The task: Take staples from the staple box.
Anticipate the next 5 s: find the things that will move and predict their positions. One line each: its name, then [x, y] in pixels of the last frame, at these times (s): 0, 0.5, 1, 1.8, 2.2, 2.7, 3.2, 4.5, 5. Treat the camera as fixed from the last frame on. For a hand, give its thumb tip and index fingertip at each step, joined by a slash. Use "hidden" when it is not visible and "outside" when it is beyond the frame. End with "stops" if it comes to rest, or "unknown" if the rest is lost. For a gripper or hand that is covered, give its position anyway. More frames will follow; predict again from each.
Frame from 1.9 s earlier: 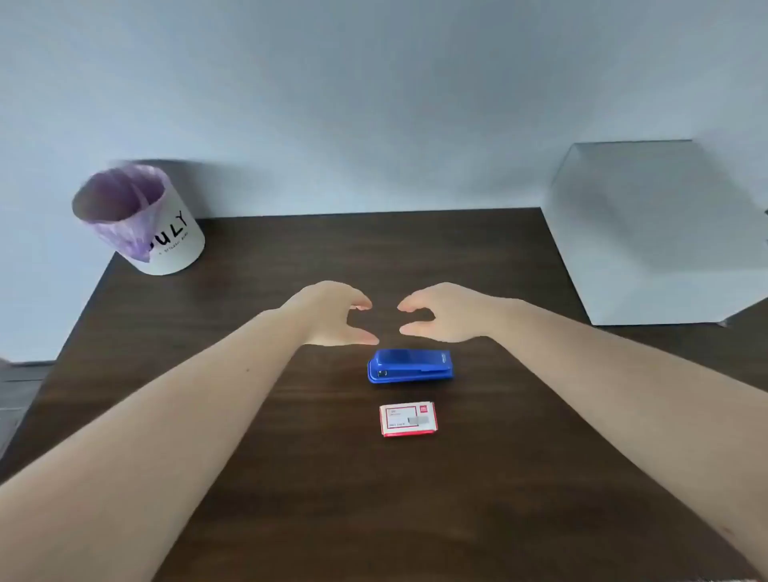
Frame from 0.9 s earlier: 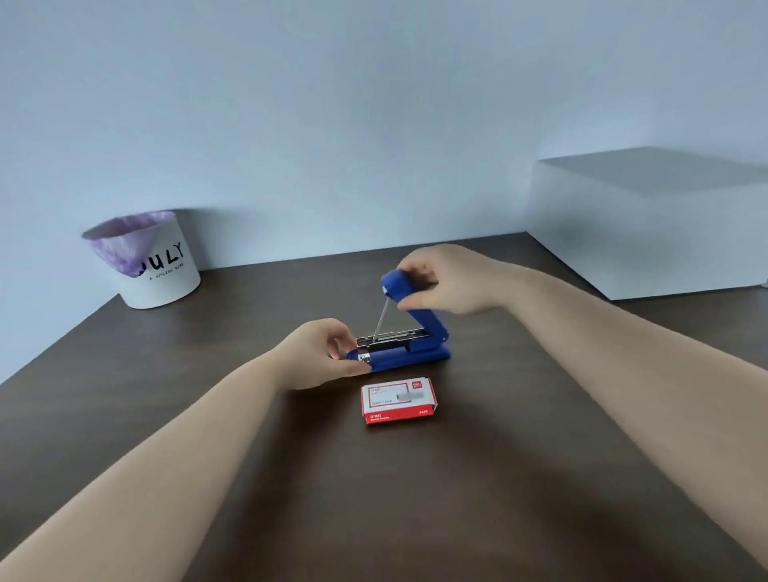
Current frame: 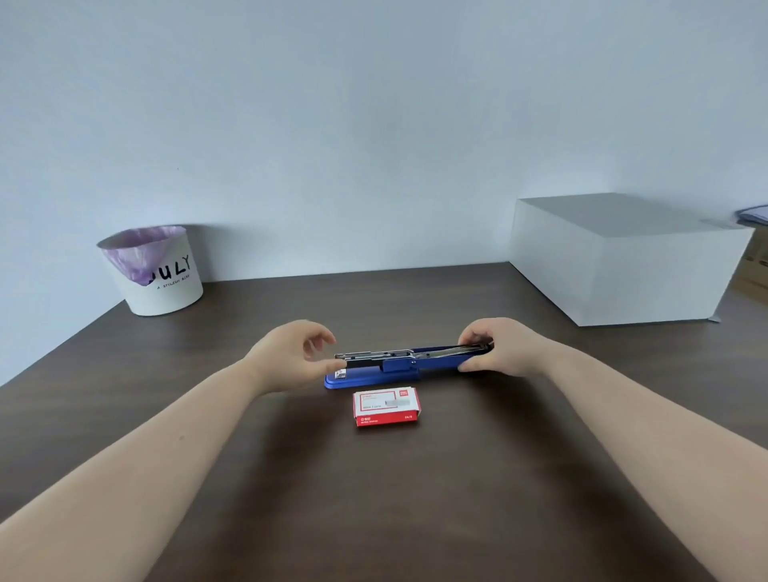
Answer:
red and white staple box: [386, 406] [386, 403] [376, 403] [368, 385] [367, 380] [385, 353] [376, 359] [364, 373] [366, 374]
left hand: [344, 364]/[335, 346] [389, 423]/[381, 387] [377, 419]/[369, 388] [366, 403]/[361, 374] [367, 395]/[359, 364] [384, 362]/[379, 330] [373, 369]/[368, 339] [361, 382]/[354, 360] [361, 387]/[354, 361]
right hand: [459, 369]/[459, 350] [433, 357]/[435, 361] [411, 354]/[420, 366] [402, 373]/[391, 377] [409, 383]/[403, 378] [432, 373]/[425, 368] [420, 365]/[413, 349] [414, 366]/[409, 363] [403, 375]/[404, 376]

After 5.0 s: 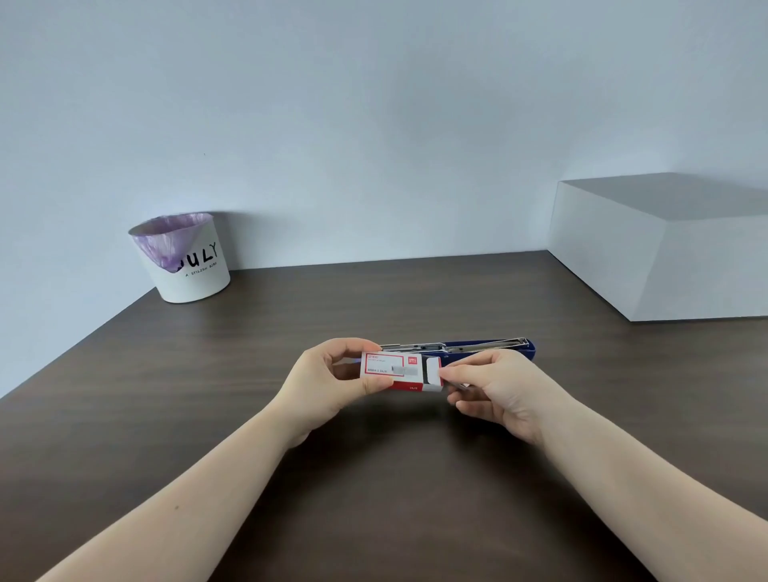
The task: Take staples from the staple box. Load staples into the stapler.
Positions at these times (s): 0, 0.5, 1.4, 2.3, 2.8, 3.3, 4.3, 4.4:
blue stapler: [437, 350] [437, 350] [437, 350] [394, 364] [396, 363] [383, 365] [409, 364] [409, 362]
red and white staple box: [395, 370] [405, 368] [398, 399] stops
strip of metal staples: hidden hidden [439, 349] [392, 346] [390, 348] hidden hidden hidden
left hand: [390, 384]/[383, 355] [404, 386]/[394, 355] [401, 416]/[386, 373] [369, 375]/[379, 351] [369, 376]/[378, 351] [369, 376]/[372, 354] stops
right hand: [436, 372]/[436, 372] [437, 367]/[430, 368] [429, 354]/[422, 337] [398, 356]/[397, 344] [403, 333]/[405, 332] [394, 354]/[389, 354] [467, 354]/[479, 328] [465, 343]/[470, 316]

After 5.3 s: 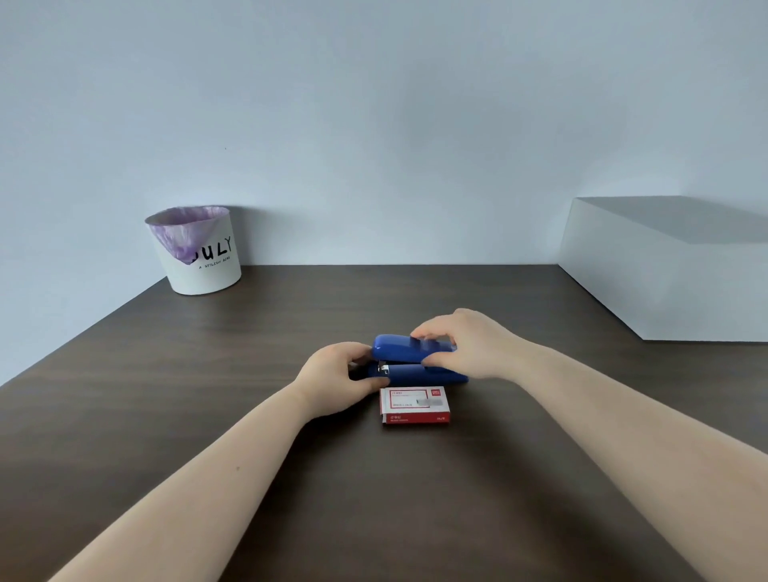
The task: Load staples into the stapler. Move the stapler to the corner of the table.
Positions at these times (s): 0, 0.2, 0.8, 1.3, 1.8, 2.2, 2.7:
blue stapler: [415, 362] [415, 361] [439, 324] [515, 278] [548, 263] [556, 263] [555, 260]
left hand: [385, 379]/[386, 357] [378, 379]/[384, 353] [397, 310]/[387, 318] [454, 287]/[441, 294] [469, 282]/[456, 287] stops
right hand: [423, 357]/[411, 339] [426, 362]/[417, 341] [449, 326]/[455, 319] [525, 280]/[535, 281] [558, 263]/[567, 261] [569, 267]/[574, 263] [563, 259]/[569, 254]

